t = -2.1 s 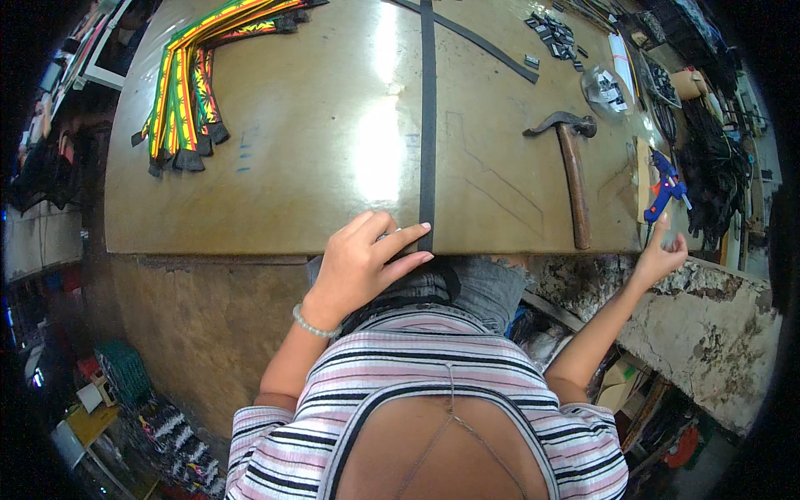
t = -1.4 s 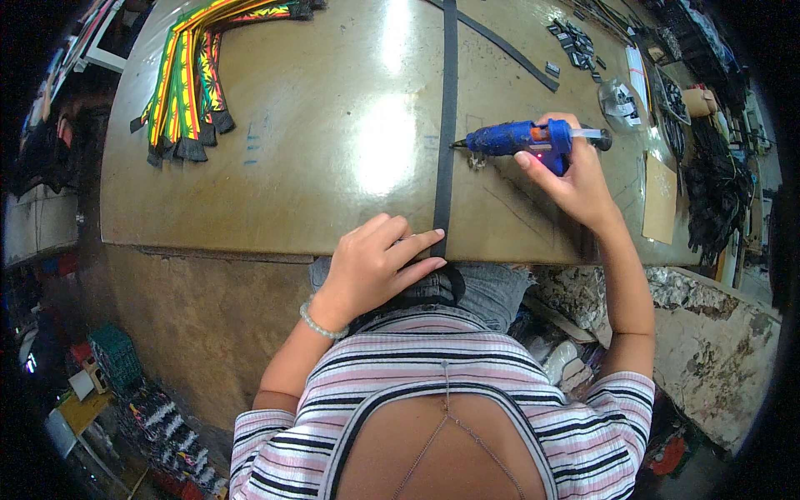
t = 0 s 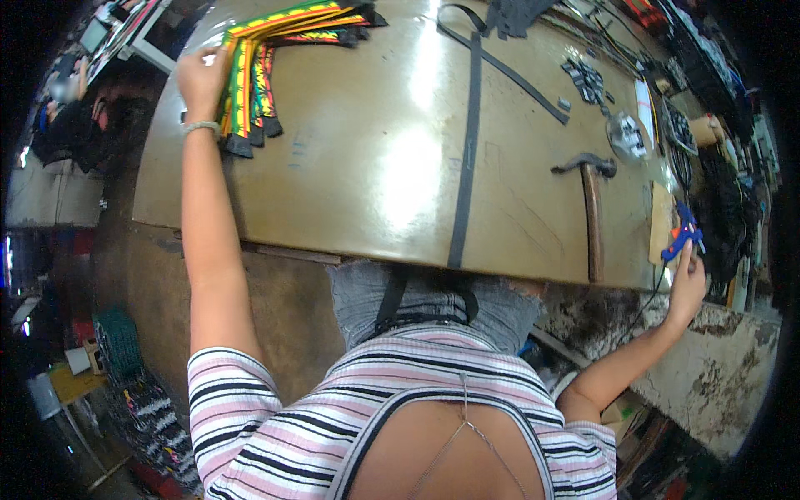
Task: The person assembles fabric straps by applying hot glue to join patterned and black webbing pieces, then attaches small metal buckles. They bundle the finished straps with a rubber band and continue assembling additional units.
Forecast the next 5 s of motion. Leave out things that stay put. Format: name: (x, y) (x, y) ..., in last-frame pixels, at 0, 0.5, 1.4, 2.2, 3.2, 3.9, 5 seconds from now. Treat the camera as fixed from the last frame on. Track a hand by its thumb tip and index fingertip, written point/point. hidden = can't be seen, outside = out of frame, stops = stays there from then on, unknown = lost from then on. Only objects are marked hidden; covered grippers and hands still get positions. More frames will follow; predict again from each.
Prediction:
blue hot glue gun: (685, 230) (684, 228) (684, 228) (684, 228) (689, 218) (684, 205) (527, 184)
V-shaped green, yellow and red patterned strap: (234, 45) (498, 87) (470, 157) stops
left hand: (228, 47)/(213, 50) (434, 88)/(419, 73) (451, 163)/(439, 157) (451, 168)/(464, 159) (459, 165)/(460, 144) (457, 167)/(454, 159) (455, 166)/(450, 159)
right hand: (686, 243)/(689, 256) (597, 154)/(595, 102) (485, 168)/(485, 158) (505, 177)/(499, 155) (684, 228)/(682, 231) (666, 204)/(680, 207) (515, 199)/(539, 173)

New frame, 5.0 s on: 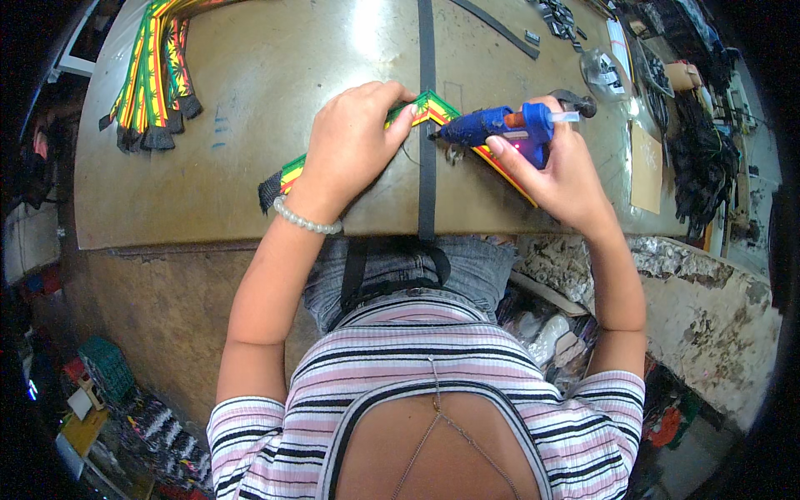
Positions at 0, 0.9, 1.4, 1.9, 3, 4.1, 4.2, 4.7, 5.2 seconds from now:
blue hot glue gun: (502, 129) (663, 191) stops
long black webbing strap: (426, 50) (426, 50) (426, 50) (426, 50) (426, 50) (428, 40) (429, 39) (428, 34) (429, 44)
small black folded label: (531, 37) (529, 36) (467, 144) (404, 137) (421, 112) (417, 118) (417, 117) hidden hidden
left hand: (408, 113)/(402, 105) (404, 118)/(401, 106) (442, 159)/(436, 142) (388, 140)/(373, 140) (418, 122)/(395, 107) (416, 121)/(413, 104) (416, 124)/(410, 110) (429, 128)/(423, 97) (425, 134)/(426, 98)
right hand: (486, 146)/(512, 114) (524, 45)/(523, 35) (470, 157)/(452, 114) (463, 158)/(462, 146) (460, 164)/(461, 145) (431, 96)/(433, 93) (429, 96)/(431, 93) (428, 94)/(436, 83) (460, 162)/(441, 127)

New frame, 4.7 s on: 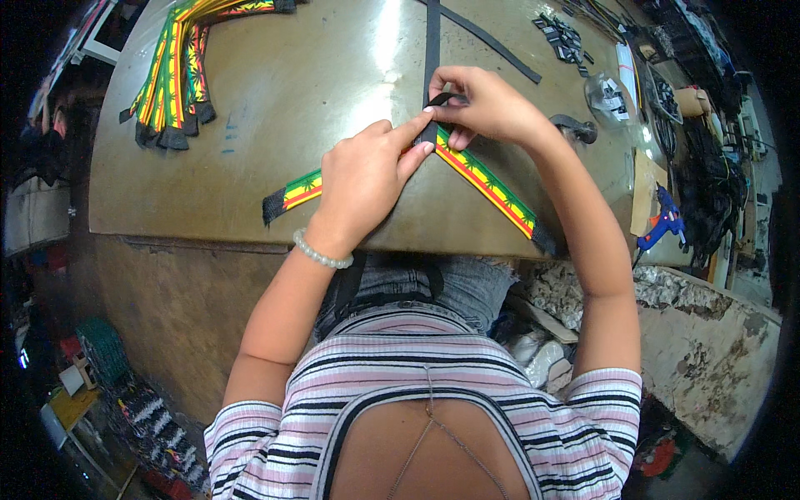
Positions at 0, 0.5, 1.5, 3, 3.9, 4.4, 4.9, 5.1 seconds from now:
long black webbing strap: (432, 56) (431, 66) (426, 52) (454, 23) (362, 120) (355, 134) (341, 137) (339, 116)
V-shaped green, yellow and red patterned strap: (436, 137) (435, 137) (423, 140) (418, 112) (410, 139) (413, 151) stops
wooden-handled claw hammer: (571, 137) (571, 137) (578, 157) (601, 178) stops
left hand: (427, 149)/(424, 118) (423, 154)/(427, 119) (391, 151)/(391, 134) (422, 155)/(407, 144) (388, 148)/(385, 135) (394, 153)/(408, 139) (388, 171)/(409, 136) (352, 169)/(383, 122)
right hand: (429, 115)/(439, 105) (457, 183)/(439, 149) (569, 160)/(590, 160) (430, 108)/(424, 106) (421, 154)/(405, 123) (427, 192)/(411, 175) (432, 222)/(420, 215) (423, 225)/(420, 218)

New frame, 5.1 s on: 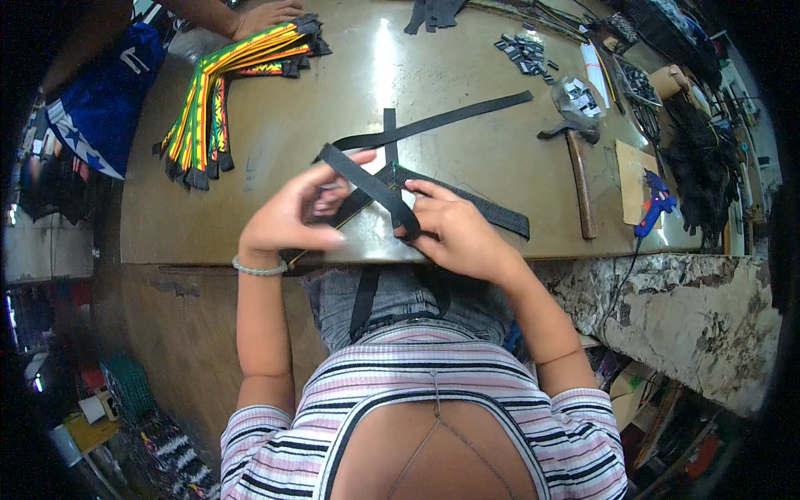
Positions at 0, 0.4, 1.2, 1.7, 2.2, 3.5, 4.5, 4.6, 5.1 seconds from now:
blue hot glue gun: (658, 203) (658, 203) (658, 203) (663, 193) (465, 138) (647, 192) stops
long black webbing strap: (331, 151) (320, 54) (338, 76) stops
small white printed label: hidden hidden hidden hidden hidden (414, 220) (421, 214) (423, 209) (424, 206)
left hand: (346, 193)/(370, 154) (300, 36)/(325, 39) (378, 204)/(392, 188) (383, 187)/(389, 169) (391, 188)/(388, 176) (375, 152)/(425, 148) (415, 212)/(422, 194) (404, 215)/(400, 199) (409, 214)/(410, 200)
right hand: (417, 240)/(412, 234) (417, 240)/(415, 239) (450, 315)/(434, 319) (647, 186)/(664, 193) (462, 157)/(486, 136) (453, 233)/(461, 193) (434, 199)/(415, 185) (439, 200)/(415, 206) (426, 217)/(421, 212)

